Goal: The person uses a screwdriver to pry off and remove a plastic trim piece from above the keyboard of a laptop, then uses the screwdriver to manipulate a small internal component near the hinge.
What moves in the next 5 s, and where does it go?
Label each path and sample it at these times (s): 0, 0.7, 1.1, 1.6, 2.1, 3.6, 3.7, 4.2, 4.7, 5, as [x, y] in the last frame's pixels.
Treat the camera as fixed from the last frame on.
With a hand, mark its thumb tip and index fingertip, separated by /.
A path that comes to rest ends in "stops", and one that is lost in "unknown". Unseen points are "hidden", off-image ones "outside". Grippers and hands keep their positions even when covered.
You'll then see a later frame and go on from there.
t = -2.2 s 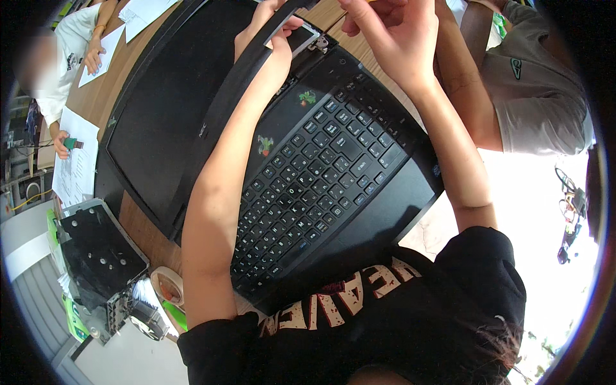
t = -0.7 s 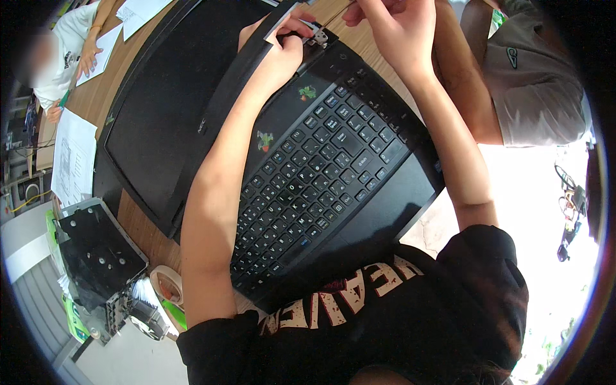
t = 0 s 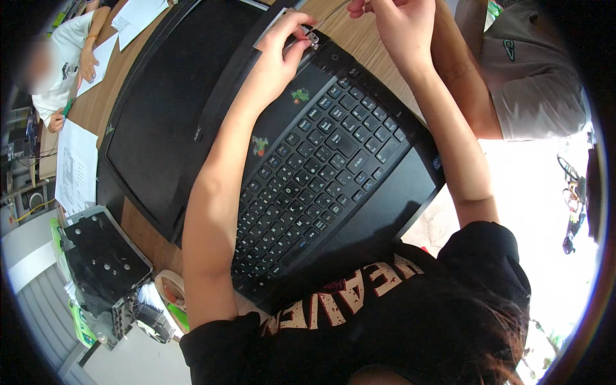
red and yellow screwdriver: [341, 6] outside outside outside outside outside stops
left hand: [308, 43]/[312, 22] [291, 40]/[292, 14] [295, 45]/[294, 23] [290, 44]/[294, 39] [295, 48]/[296, 21] [286, 48]/[292, 15] [288, 49]/[293, 16] [293, 49]/[294, 35] stops

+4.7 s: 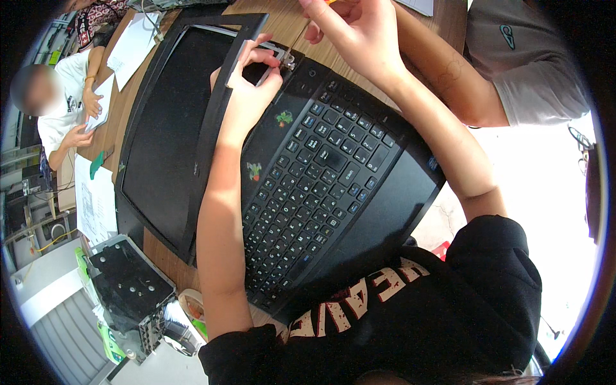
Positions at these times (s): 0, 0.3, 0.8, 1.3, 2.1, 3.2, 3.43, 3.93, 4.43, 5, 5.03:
red and yellow screwdriver: [316, 12] [317, 12] [337, 8] [343, 9] [354, 10] [356, 10] [354, 10] [346, 9] [346, 2] [341, 7] [340, 6]
black plastic screen bezel: [197, 166] [198, 166] [210, 163] [208, 165] [208, 163] [198, 168] [199, 167] [199, 168] [200, 165] stops
left hand: [276, 70]/[271, 58] [279, 69]/[274, 57] [294, 70]/[281, 62] [278, 59]/[274, 52] [268, 55]/[270, 37] [265, 47]/[268, 33] [266, 48]/[272, 38] [267, 49]/[272, 34] [268, 49]/[273, 33] [247, 44]/[255, 35] [247, 45]/[254, 35]
right hand: outside outside [317, 3]/outside [544, 100]/[560, 99] outside outside [336, 1]/[350, 1] [328, 4]/outside [310, 18]/[321, 8] stops

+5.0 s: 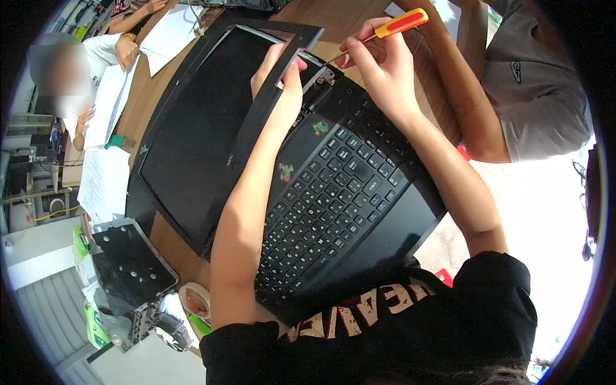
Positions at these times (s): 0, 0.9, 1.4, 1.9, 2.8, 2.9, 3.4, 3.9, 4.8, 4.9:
red and yellow screwdriver: [378, 34] [374, 38] [374, 37] [370, 35] [335, 30] [332, 29] [316, 20] [323, 23] [321, 44] [325, 35]
left hand: [290, 55]/[298, 47] [298, 59]/[303, 48] [301, 64]/[309, 50] [303, 66]/[308, 54] [316, 75]/[313, 60] [322, 76]/[318, 62] [323, 74]/[322, 65] [317, 73]/[319, 68] [317, 77]/[313, 67] [317, 74]/[314, 67]
right hand: [349, 43]/[358, 34] [349, 48]/[358, 39] [348, 49]/[357, 39] [345, 48]/[356, 41] [320, 54]/[329, 43] [314, 55]/[327, 42] [327, 4]/outside outside [300, 26]/[322, 13] [316, 9]/outside

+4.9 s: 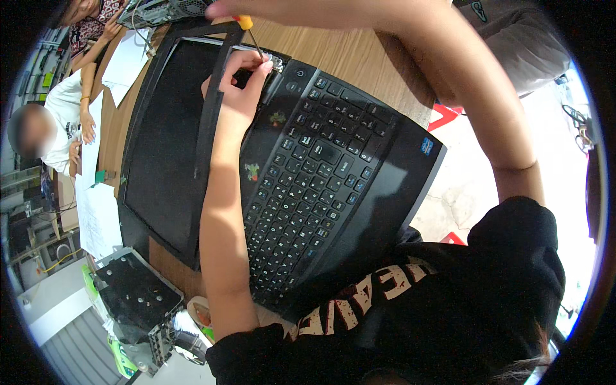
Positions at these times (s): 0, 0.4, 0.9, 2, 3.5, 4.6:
red and yellow screwdriver: [247, 26] [253, 18] [260, 37] [250, 27] [254, 31] [284, 37]
left hand: [266, 65]/[261, 59] [264, 63]/[266, 59] [266, 65]/[265, 59] [262, 62]/[265, 50] [265, 61]/[267, 46] [297, 106]/[301, 96]
right hand: [230, 4]/outside outside [221, 27]/outside outside [238, 13]/outside [260, 54]/[289, 44]

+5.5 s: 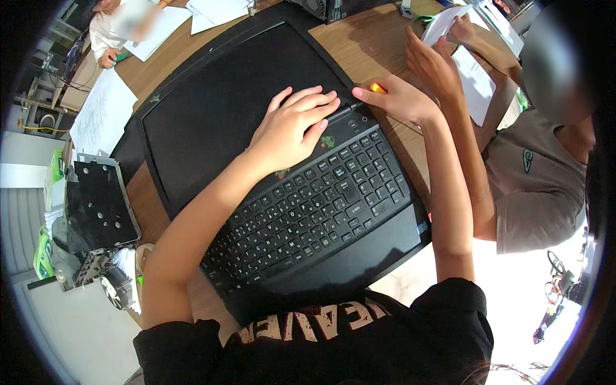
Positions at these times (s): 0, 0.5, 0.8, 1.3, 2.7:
black plastic screen bezel: [252, 152] [239, 133] [250, 149] [248, 146] [254, 136]
left hand: [322, 123]/[337, 103] [325, 120]/[336, 106] [332, 130]/[340, 107] [336, 132]/[346, 101] [339, 122]/[353, 93]
right hand: [349, 94]/[371, 106] [344, 101]/[359, 102] [348, 104]/[359, 106] [349, 96]/[361, 107] [346, 106]/[355, 103]

